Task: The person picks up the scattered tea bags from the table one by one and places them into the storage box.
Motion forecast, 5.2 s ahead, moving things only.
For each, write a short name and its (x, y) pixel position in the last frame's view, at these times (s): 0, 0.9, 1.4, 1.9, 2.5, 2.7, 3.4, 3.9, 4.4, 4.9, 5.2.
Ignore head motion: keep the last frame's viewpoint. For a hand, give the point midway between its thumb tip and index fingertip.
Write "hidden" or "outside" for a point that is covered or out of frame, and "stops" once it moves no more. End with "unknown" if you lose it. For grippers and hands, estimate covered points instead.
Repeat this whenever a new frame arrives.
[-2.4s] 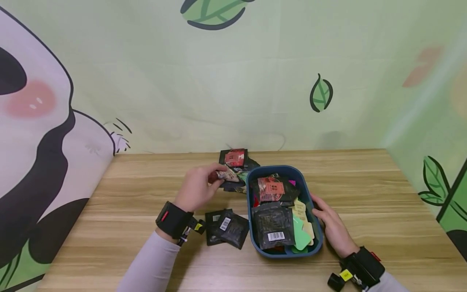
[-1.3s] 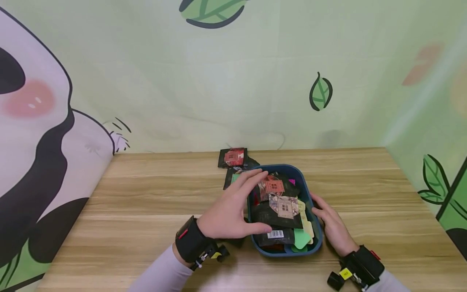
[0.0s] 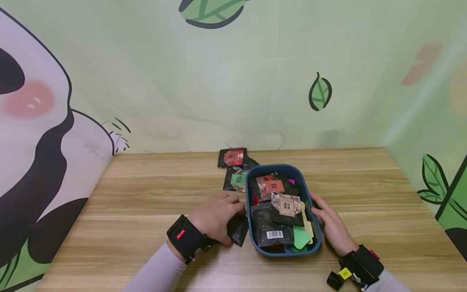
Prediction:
black tea bag with barcode: (237, 229) (234, 204) (238, 182) (275, 190) (291, 200) stops
black tea bag with barcode: (221, 227) (221, 227) (221, 227) (221, 227) (221, 227) (221, 227) (221, 227) (226, 226) (228, 214) (233, 189) (253, 190)
left hand: (235, 222) (232, 202) (233, 179) (266, 183) (286, 193) (282, 193) (235, 209) (225, 218) (219, 213) (224, 190) (240, 189)

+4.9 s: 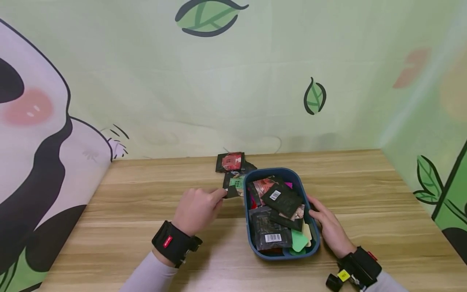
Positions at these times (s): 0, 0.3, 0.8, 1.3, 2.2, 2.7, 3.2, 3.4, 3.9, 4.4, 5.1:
black tea bag with barcode: (230, 192) (250, 193) (278, 192) (282, 196) (272, 188) stops
tea bag with green label: (235, 182) (235, 182) (235, 182) (235, 182) (235, 182) (235, 182) (236, 190) (235, 192) (231, 196) stops
left hand: (222, 193) (237, 192) (266, 194) (269, 195) (265, 185) (237, 173) (239, 187) (237, 190) (229, 191) (228, 196) (228, 195)

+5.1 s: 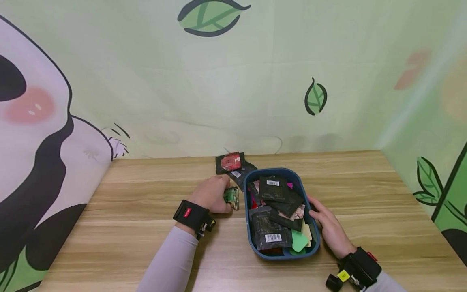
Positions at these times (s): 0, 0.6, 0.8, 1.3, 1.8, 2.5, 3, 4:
tea bag with green label: (231, 198) (234, 186) (247, 193) (280, 223) (287, 230) stops
tea bag with red label: (231, 162) (231, 162) (231, 162) (231, 162) (231, 162) (233, 162) (235, 162) (213, 187)
black tea bag with barcode: (240, 175) (240, 175) (240, 175) (240, 175) (240, 175) (240, 175) (240, 175) (220, 199)
left hand: (228, 195) (232, 182) (243, 188) (272, 213) (283, 213) (248, 168) (238, 166) (222, 195)

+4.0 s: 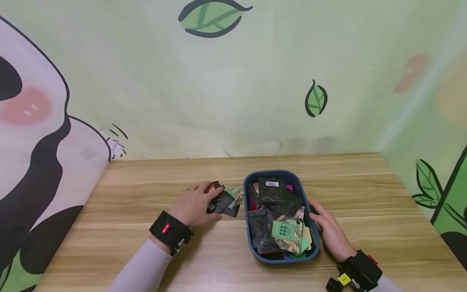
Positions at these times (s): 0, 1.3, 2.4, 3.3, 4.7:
tea bag with red label: (212, 188) (241, 202) (285, 235) (278, 234) (278, 234)
tea bag with orange label: (219, 169) (219, 169) (219, 169) hidden (229, 183)
left hand: (221, 196) (242, 196) (291, 227) (226, 183) (229, 180)

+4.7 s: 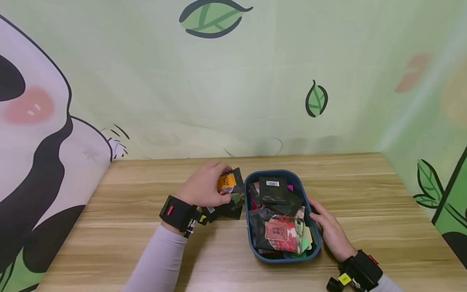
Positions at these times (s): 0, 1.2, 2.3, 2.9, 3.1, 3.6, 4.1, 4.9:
tea bag with orange label: (230, 182) (270, 192) stops
black tea bag with barcode: (215, 213) hidden (224, 201) (227, 201) (226, 200) (235, 178) (270, 190) (284, 207)
left hand: (230, 180) (269, 182) (223, 194) (223, 196) (224, 194) (236, 176) (264, 185) (281, 202)

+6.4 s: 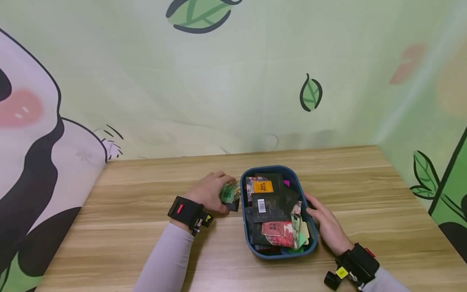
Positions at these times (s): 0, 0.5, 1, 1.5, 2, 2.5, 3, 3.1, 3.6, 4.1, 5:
tea bag with green label: (231, 195) (231, 194) (228, 179) (267, 190) (276, 200) (279, 205) (283, 204) stops
yellow-green Lipton tea bag: (208, 195) (208, 195) (208, 195) (208, 195) (208, 195) (208, 195) (208, 195) (208, 195) (208, 195) (211, 194) (233, 182)
left hand: (230, 191) (229, 191) (230, 178) (266, 188) (275, 197) (280, 196) (267, 189) (258, 183) (220, 184) (214, 191) (236, 176)

